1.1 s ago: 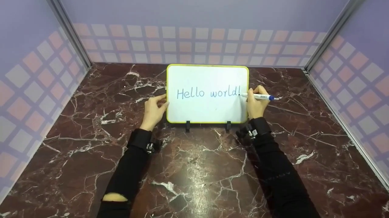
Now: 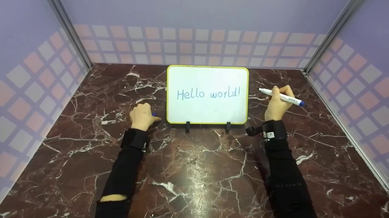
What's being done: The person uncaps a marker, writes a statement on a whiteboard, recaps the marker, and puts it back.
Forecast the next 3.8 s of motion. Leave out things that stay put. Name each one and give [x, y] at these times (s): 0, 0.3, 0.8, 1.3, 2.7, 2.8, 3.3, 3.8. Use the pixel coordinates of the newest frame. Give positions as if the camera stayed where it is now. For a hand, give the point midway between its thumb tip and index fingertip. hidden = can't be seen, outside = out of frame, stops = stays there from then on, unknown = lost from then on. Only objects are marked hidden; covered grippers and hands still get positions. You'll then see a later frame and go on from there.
white marker with blue end: [282, 97] [284, 96] [272, 95] [239, 103] [233, 107] [233, 107] [229, 107] [220, 100]
blue marker cap: [153, 114] [156, 116] [165, 93] [198, 106] [207, 109] [207, 108] [204, 109] [198, 102]
left hand: [154, 115] [153, 114] [164, 91] [197, 104] [207, 106] [206, 106] [204, 106] [198, 100]
right hand: [274, 88] [275, 87] [262, 85] [228, 97] [218, 102] [217, 101] [214, 104] [225, 89]

